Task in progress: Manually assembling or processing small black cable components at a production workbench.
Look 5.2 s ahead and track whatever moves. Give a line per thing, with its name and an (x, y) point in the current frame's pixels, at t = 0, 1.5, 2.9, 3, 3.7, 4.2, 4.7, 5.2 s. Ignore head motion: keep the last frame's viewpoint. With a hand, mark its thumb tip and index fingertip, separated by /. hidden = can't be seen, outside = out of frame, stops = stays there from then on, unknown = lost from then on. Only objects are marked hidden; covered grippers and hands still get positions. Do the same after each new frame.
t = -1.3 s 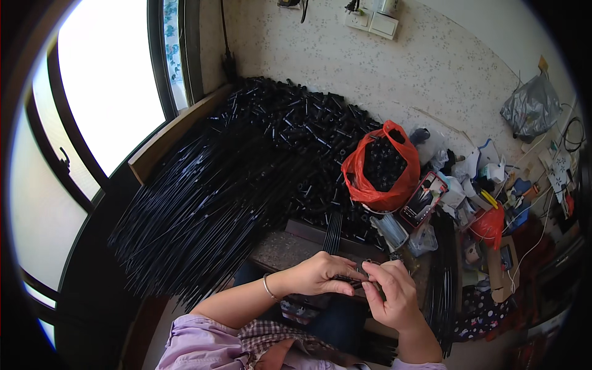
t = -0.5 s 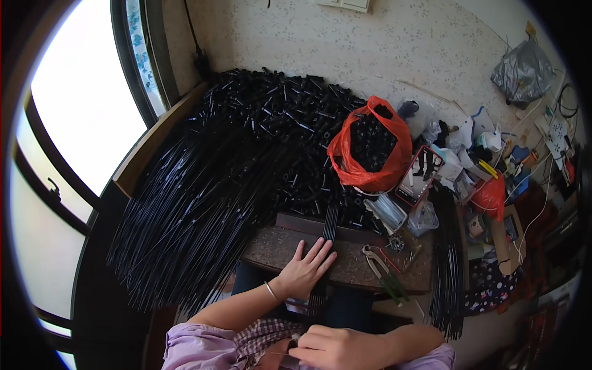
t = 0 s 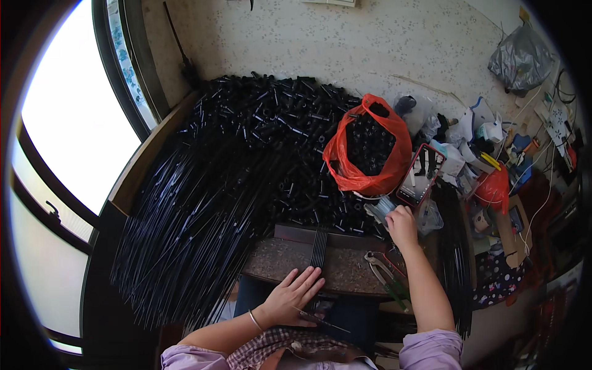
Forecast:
bundle of black umbrella ribs: (313, 298) (310, 296) (308, 299) (308, 299) (308, 301) (304, 307) stops
thin metal wire: hidden (336, 229) (325, 228) (339, 229) (330, 229) (328, 231) (326, 234) (322, 232)
left hand: (317, 328)/(328, 288) (310, 300)/(328, 279) unknown
right hand: (393, 228)/(394, 226) (352, 240)/(349, 237) (343, 237)/(342, 232) (356, 238)/(353, 232) (349, 241)/(346, 239) (387, 234)/(390, 231) (351, 243)/(346, 241) (346, 241)/(343, 239)

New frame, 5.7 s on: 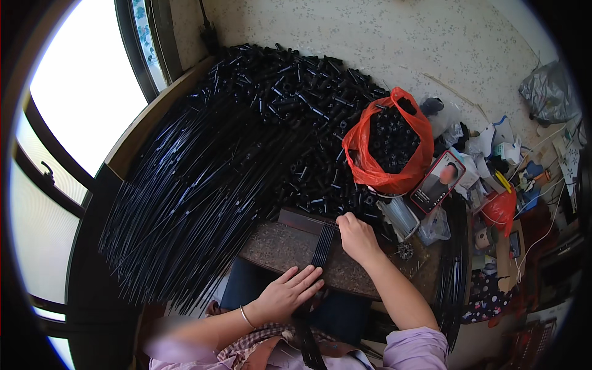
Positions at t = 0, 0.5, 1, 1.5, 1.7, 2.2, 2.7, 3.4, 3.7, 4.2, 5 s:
bundle of black umbrella ribs: (304, 303) (301, 304) (300, 306) (295, 346) outside (347, 307) (379, 321) (338, 307) (340, 300) (325, 327) (307, 344)
long black plastic runner sleeve: hidden hidden hidden hidden hidden hidden hidden hidden (316, 164) (319, 243) (293, 282)
thin metal wire: (326, 220) (341, 229) (325, 226) hidden hidden hidden hidden (361, 268) (363, 263) (356, 286) hidden
right hand: (350, 236)/(349, 235) (363, 240)/(363, 239) (346, 240)/(346, 230) outside unknown

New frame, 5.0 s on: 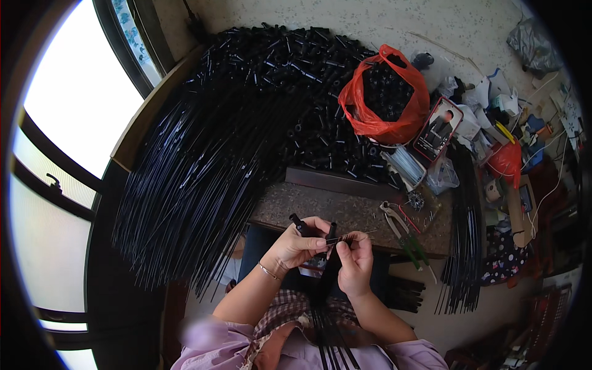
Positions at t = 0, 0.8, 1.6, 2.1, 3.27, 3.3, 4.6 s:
bundle of black umbrella ribs: (322, 291) (320, 287) (324, 287) (323, 290) (335, 300) (334, 300) (335, 308)
long black plastic runner sleeve: (300, 225) (293, 221) (296, 225) (311, 230) (311, 228) (311, 218) (339, 222)
left hand: (329, 248)/(331, 239) (326, 244)/(329, 232) (331, 245)/(335, 229) (336, 251)/(335, 236) (333, 260)/(343, 248) (335, 249)/(347, 236) (356, 243)/(336, 238)

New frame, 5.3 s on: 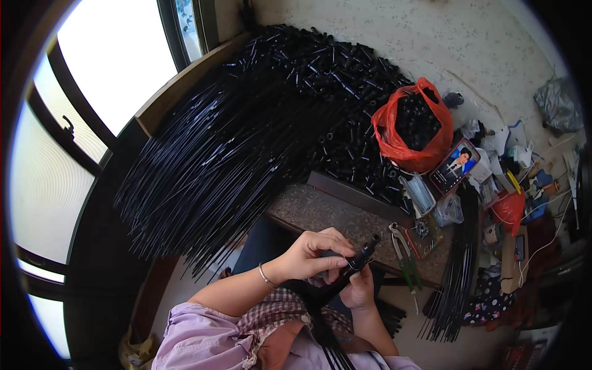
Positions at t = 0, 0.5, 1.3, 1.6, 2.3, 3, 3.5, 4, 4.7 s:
bundle of black umbrella ribs: (316, 301) (315, 295) (366, 267) (352, 264) (355, 257) (348, 255) (353, 251) (342, 230) (348, 249)
green-handled pincers: (404, 256) (404, 256) (404, 256) (404, 256) (404, 256) (404, 256) (404, 256) (393, 250) (354, 286)
long black plastic runner sleeve: (366, 252) (361, 249) (398, 234) (371, 239) (369, 229) (351, 232) (361, 236) (366, 232) (376, 224)
thin metal wire: (352, 265) (344, 257) (365, 264) (373, 266) (369, 255) (364, 244) (372, 269) hidden hidden
left hand: (346, 282)/(359, 260) (351, 273)/(356, 259) (368, 271)/(383, 231) (374, 272)/(371, 250) (369, 283)/(382, 242) (369, 263)/(367, 255) (390, 286)/(389, 268) (380, 302)/(386, 184) (369, 341)/(404, 218)
right hand: (359, 279)/(350, 266) (360, 275)/(351, 263) (381, 269)/(381, 261) (362, 272)/(368, 265) (361, 266)/(371, 257) (361, 263)/(378, 243) (408, 298)/(426, 287) (398, 320)/(403, 310) (366, 347)/(361, 331)

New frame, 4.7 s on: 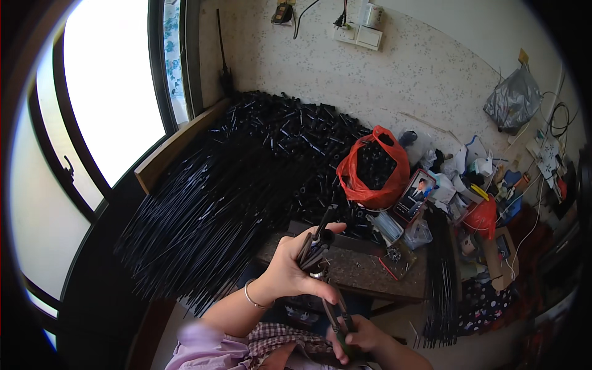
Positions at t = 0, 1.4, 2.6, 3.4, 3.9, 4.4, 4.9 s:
bundle of black umbrella ribs: (310, 257) (295, 252) (270, 249) (287, 249) (278, 248) (305, 256) (299, 253)
green-handled pincers: (333, 308) (325, 300) (366, 260) (336, 298) (332, 302) (343, 312) (328, 303)
long black plastic runner sleeve: (324, 240) (313, 237) (281, 244) (302, 238) (295, 240) (320, 243) (313, 244)
left hand: (335, 316)/(344, 237) (334, 292)/(329, 242) (310, 280)/(305, 266) (309, 274)/(315, 257) (323, 263)/(320, 255) (336, 310)/(334, 263) (338, 302)/(330, 266)
right hand: (346, 344)/(340, 334) (333, 331)/(322, 319) (372, 313)/(373, 297) (369, 328)/(352, 327) (350, 335)/(348, 328) (344, 348)/(336, 349) (336, 332)/(331, 319)

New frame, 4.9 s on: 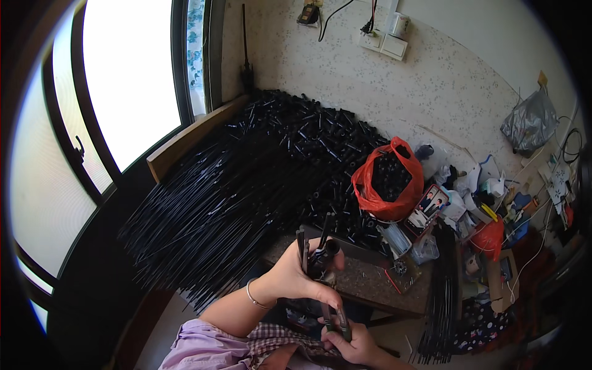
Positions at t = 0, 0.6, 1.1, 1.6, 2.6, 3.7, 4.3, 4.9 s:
bundle of black umbrella ribs: (312, 261) (341, 264) (341, 258) (344, 265) (375, 314) (353, 285) (312, 264) (326, 267)
green-handled pincers: (333, 313) (345, 311) (406, 256) (420, 252) (453, 286) (422, 307) (340, 306) (352, 308)
long black plastic runner sleeve: (327, 253) (351, 256) (345, 255) (351, 262) (384, 310) (361, 281) (319, 256) (341, 264)
left hand: (346, 315)/(342, 276) (370, 293)/(360, 279) (371, 290)/(365, 265) (372, 296)/(370, 274) (389, 340)/(402, 285) (381, 317)/(384, 269) (348, 298)/(348, 270) (358, 293)/(351, 278)
right hand: (337, 342)/(334, 328) (339, 340)/(331, 333) (413, 281)/(418, 276) (415, 275)/(422, 271) (403, 298)/(416, 291) (362, 307)/(386, 294) (349, 338)/(338, 322) (353, 342)/(355, 324)

